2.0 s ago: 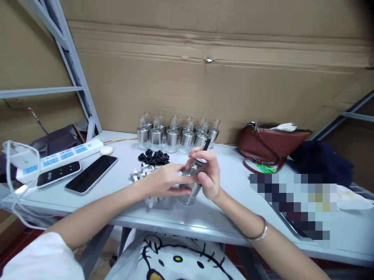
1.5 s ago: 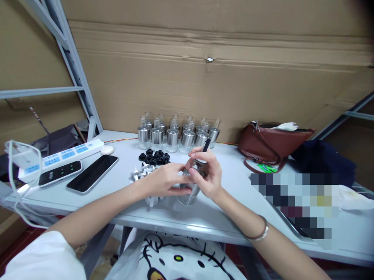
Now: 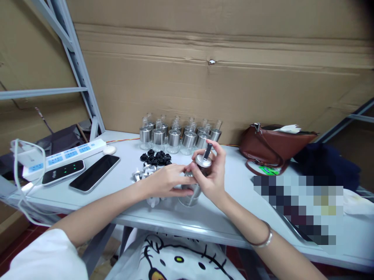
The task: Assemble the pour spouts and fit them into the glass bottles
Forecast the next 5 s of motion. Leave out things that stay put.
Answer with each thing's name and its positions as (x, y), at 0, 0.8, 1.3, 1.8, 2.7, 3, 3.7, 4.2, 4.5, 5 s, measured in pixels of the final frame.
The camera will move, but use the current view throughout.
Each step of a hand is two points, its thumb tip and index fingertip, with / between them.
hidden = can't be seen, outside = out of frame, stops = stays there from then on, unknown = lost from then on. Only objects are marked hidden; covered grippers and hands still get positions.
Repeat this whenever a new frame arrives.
glass bottle with steel sleeve: (191, 191) (192, 191) (213, 156) (215, 152) (216, 145) stops
assembled silver and black pour spout: (205, 159) (206, 159) (244, 122) (234, 124) (224, 126) stops
silver spout body: hidden hidden hidden hidden hidden (175, 175) (177, 173) (179, 167) (185, 165) (187, 169)
left hand: (193, 192)/(197, 185) (193, 194)/(197, 186) (188, 180)/(195, 157) (181, 167)/(187, 151) (171, 160)/(173, 161) (174, 163)/(175, 164) (178, 166)/(181, 163) (181, 181)/(181, 163) (180, 178)/(187, 171) (185, 185)/(188, 174)
right hand: (192, 164)/(206, 142) (192, 165)/(206, 145) (224, 127)/(247, 107) unknown

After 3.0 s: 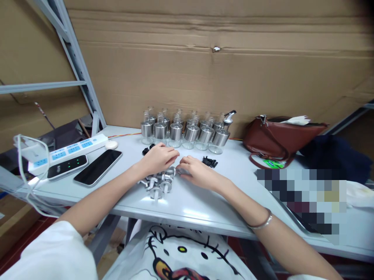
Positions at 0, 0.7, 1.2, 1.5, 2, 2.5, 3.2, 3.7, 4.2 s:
silver spout body: (178, 169) (179, 167) (181, 161) (187, 159) (189, 163) stops
left hand: (176, 157)/(177, 158) (180, 160)/(183, 157) (183, 175)/(183, 157) (182, 172)/(189, 165) (187, 179)/(191, 168) stops
right hand: (181, 175)/(175, 172) (184, 174)/(178, 172) (187, 161)/(186, 161) (189, 154)/(189, 159) (187, 155)/(195, 163) (195, 156)/(198, 162) (216, 175)/(219, 176) (208, 168)/(208, 171) (197, 173)/(196, 176)

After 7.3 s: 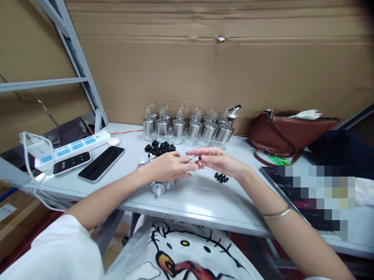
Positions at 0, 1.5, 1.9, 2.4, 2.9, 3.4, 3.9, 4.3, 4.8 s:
silver spout body: (193, 160) (191, 153) (190, 160) (204, 139) (205, 134) (200, 142) (192, 145) (192, 146) (190, 149)
small black spout cap: (199, 158) (195, 151) hidden hidden hidden hidden hidden hidden hidden
left hand: (191, 175)/(196, 168) (189, 169)/(193, 158) (189, 171)/(190, 158) (162, 142)/(173, 140) (169, 149)/(169, 150) (183, 148)/(178, 136) (185, 149)/(181, 141) (186, 154)/(180, 144) (185, 156)/(179, 147)
right hand: (201, 158)/(188, 153) (197, 146)/(205, 143) (192, 153)/(192, 158) (210, 133)/(209, 139) (210, 133)/(212, 136) (201, 141)/(205, 143) (196, 149)/(199, 145) (195, 150)/(197, 147) (194, 155)/(197, 152)

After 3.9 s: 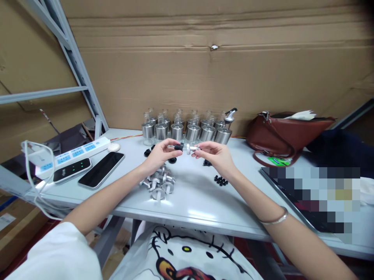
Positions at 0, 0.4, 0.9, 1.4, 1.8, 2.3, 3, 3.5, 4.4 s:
silver spout body: (190, 149) (190, 150) (188, 153) (188, 155) (189, 153) (188, 152) (187, 156) stops
black ribbed stopper: (179, 148) (181, 150) (180, 152) (181, 154) (188, 155) (187, 154) (187, 160) stops
left hand: (183, 153)/(179, 145) (185, 158)/(178, 148) (183, 160)/(178, 151) (186, 162)/(180, 153) (185, 157)/(185, 154) (185, 156)/(185, 150) (185, 166)/(186, 149) (185, 168)/(182, 156) (182, 164)/(184, 155)
right hand: (194, 152)/(197, 149) (193, 154)/(195, 151) (192, 159)/(195, 156) (192, 156)/(194, 156) (190, 154)/(186, 148) (188, 158)/(185, 149) (190, 167)/(184, 156) (191, 170)/(184, 160) (191, 167)/(184, 155)

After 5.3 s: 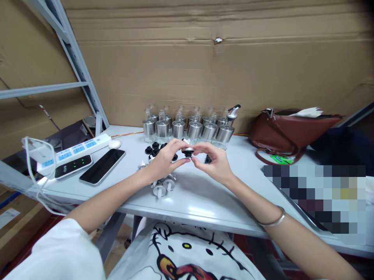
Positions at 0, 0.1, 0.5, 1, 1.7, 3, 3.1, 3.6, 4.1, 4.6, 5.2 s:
silver spout body: (188, 149) (188, 149) (192, 152) (193, 152) (193, 153) (193, 154) (193, 154) (191, 152) stops
small black spout cap: (183, 140) (184, 140) (192, 146) (192, 146) (192, 147) (191, 150) (191, 151) hidden hidden hidden hidden
black ribbed stopper: (188, 154) (188, 154) (189, 162) (189, 163) (189, 163) (188, 164) (189, 165) (189, 163) (189, 159) stops
black spout lever: hidden hidden hidden hidden (210, 158) (197, 150) (196, 148) (195, 145) stops
left hand: (189, 160)/(191, 148) (189, 160)/(192, 148) (188, 163)/(194, 159) (187, 164)/(195, 160) (188, 164)/(195, 160) (186, 168)/(194, 160) (187, 168)/(194, 161) (188, 167)/(194, 160) (187, 164)/(193, 155) stops
right hand: (192, 158)/(191, 149) (192, 159)/(190, 150) (218, 140)/(214, 141) (214, 155)/(216, 158) (213, 156)/(213, 158) (198, 149)/(197, 150) (198, 150)/(196, 148) (198, 148)/(198, 146) (195, 151)/(194, 148) (195, 150)/(191, 149) (202, 140)/(199, 140)

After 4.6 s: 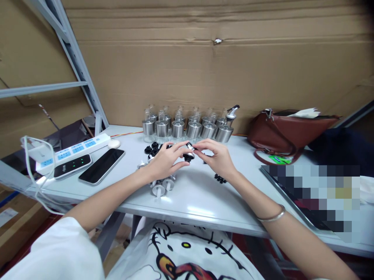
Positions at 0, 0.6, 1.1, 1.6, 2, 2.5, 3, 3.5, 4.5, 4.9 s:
silver spout body: (189, 150) (191, 150) (193, 156) (193, 165) (195, 168) stops
black ribbed stopper: (188, 158) (189, 159) (189, 163) (193, 171) (196, 174) stops
black spout lever: (191, 145) (194, 146) (195, 149) (193, 158) (193, 159) (193, 156) (194, 157) (194, 161) (193, 156) (195, 157)
left hand: (189, 163)/(192, 153) (188, 163)/(192, 154) (188, 165)/(195, 158) (189, 155)/(191, 149) (191, 159)/(191, 159) (189, 157)/(188, 153) (189, 158)/(188, 156) (190, 160)/(186, 159) (190, 154)/(187, 156) (191, 157)/(187, 159)
right hand: (194, 150)/(191, 148) (201, 140)/(199, 140) (194, 146)/(187, 152) (191, 151)/(194, 164) (192, 151)/(188, 166) (194, 149)/(184, 166) (196, 148)/(188, 166) (192, 157)/(189, 166) (198, 159)/(188, 163) (199, 158)/(190, 160)

